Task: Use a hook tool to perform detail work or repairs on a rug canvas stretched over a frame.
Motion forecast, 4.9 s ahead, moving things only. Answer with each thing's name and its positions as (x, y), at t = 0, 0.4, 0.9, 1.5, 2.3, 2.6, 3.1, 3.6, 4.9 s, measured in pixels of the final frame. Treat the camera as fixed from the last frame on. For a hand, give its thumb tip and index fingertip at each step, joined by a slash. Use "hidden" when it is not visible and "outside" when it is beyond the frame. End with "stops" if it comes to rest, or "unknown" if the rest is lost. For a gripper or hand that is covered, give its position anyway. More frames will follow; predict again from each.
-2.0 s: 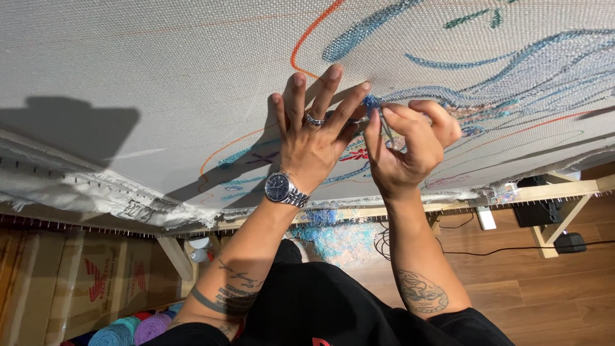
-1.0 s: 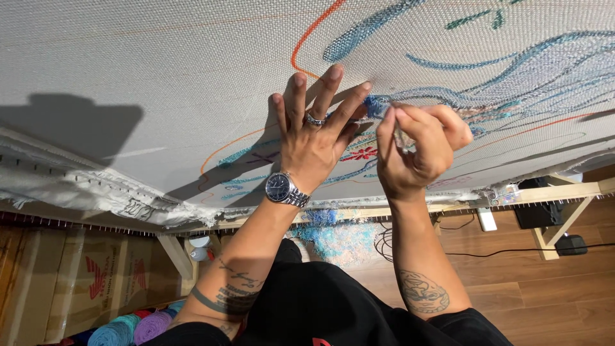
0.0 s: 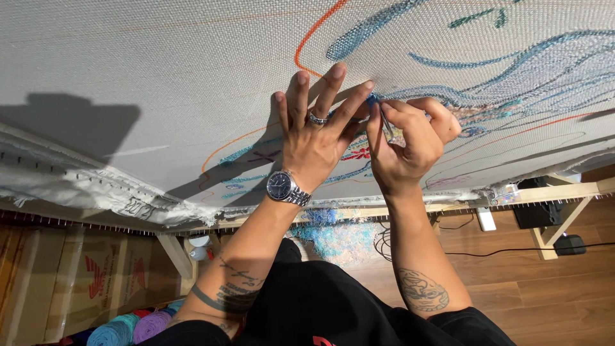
metal tweezers tool: (386, 123) (408, 133) (403, 132) (392, 126) (410, 132) (386, 124) (390, 127) (402, 133) (401, 136)
right hand: (373, 109)/(379, 113) (396, 116)/(404, 122) (389, 113)/(395, 115) (377, 111)/(384, 114) (400, 116)/(406, 123) (372, 110)/(379, 116) (378, 113)/(385, 119) (392, 115)/(398, 120) (388, 117)/(395, 124)

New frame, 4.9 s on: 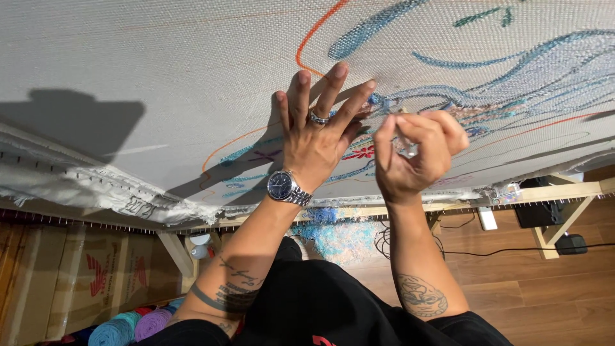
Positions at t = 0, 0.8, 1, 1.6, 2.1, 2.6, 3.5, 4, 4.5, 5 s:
metal tweezers tool: (402, 136) (384, 131) (386, 129) (439, 140) (460, 145) (489, 155) (446, 147) (394, 138) (394, 134) (407, 143)
left hand: (363, 118)/(370, 88) (372, 118)/(373, 87) (372, 118)/(375, 86) (379, 106)/(383, 95) (387, 115)/(378, 113) (410, 142)/(395, 133) (372, 126)/(368, 129) (359, 146)/(358, 133) (352, 121)/(359, 92) (345, 123)/(356, 93)
right hand: (389, 116)/(396, 123) (373, 116)/(382, 123) (372, 114)/(380, 119) (418, 133)/(432, 129) (440, 138)/(446, 135) (472, 149)/(473, 145) (433, 143)/(441, 142) (384, 132)/(392, 138) (383, 132)/(390, 128) (394, 132)/(399, 132)

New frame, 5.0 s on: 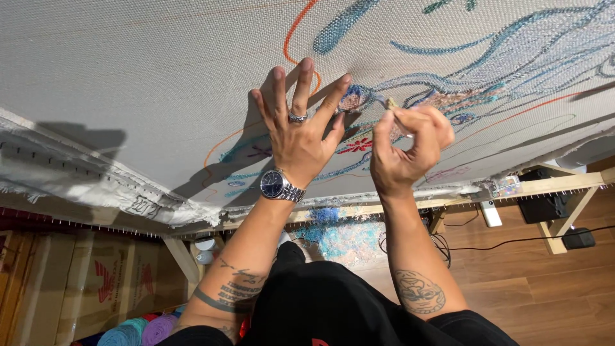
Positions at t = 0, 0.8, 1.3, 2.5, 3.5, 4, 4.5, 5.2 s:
metal tweezers tool: (400, 123) (390, 124) (373, 117) (379, 123) (383, 124) (391, 128) (373, 121) (375, 121)
right hand: (387, 114)/(391, 113) (383, 115)/(384, 119) (365, 113)/(372, 116) (372, 117)/(378, 121) (377, 119)/(382, 119) (384, 120)/(388, 123) (366, 114)/(370, 117) (367, 116)/(372, 118)

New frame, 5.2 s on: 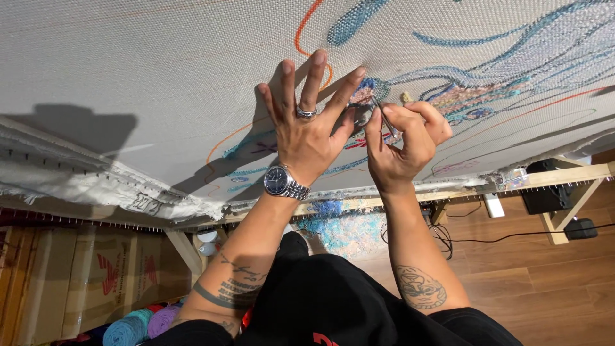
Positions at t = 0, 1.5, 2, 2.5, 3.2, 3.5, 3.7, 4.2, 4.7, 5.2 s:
metal tweezers tool: (384, 117) (383, 116) (394, 119) (385, 119) (385, 121) (388, 123) (410, 132) (391, 126) (379, 126) (399, 133)
right hand: (376, 111)/(382, 114) (373, 110)/(381, 113) (387, 116)/(395, 117) (376, 113)/(383, 115) (376, 117)/(384, 118) (378, 115)/(383, 118) (398, 120)/(405, 125) (383, 119)/(389, 123) (373, 119)/(379, 124) (391, 124)/(398, 128)

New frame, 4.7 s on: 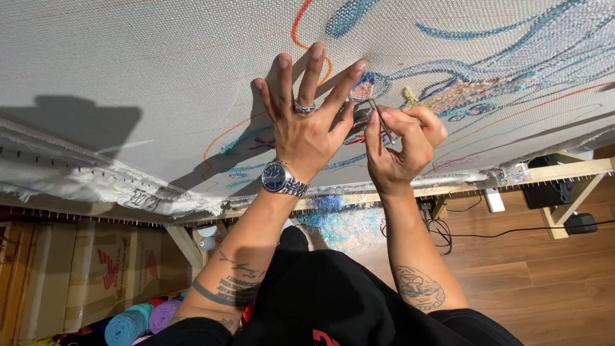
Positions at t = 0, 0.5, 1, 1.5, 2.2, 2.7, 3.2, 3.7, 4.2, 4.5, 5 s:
metal tweezers tool: (381, 121) (403, 127) (382, 122) (386, 125) (391, 124) (382, 122) (391, 131) (385, 126) stops
right hand: (375, 113)/(381, 119) (394, 119)/(401, 123) (372, 113)/(379, 118) (376, 119)/(386, 123) (383, 116)/(390, 121) (372, 114)/(379, 119) (380, 119)/(389, 126) (376, 118)/(383, 123) stops

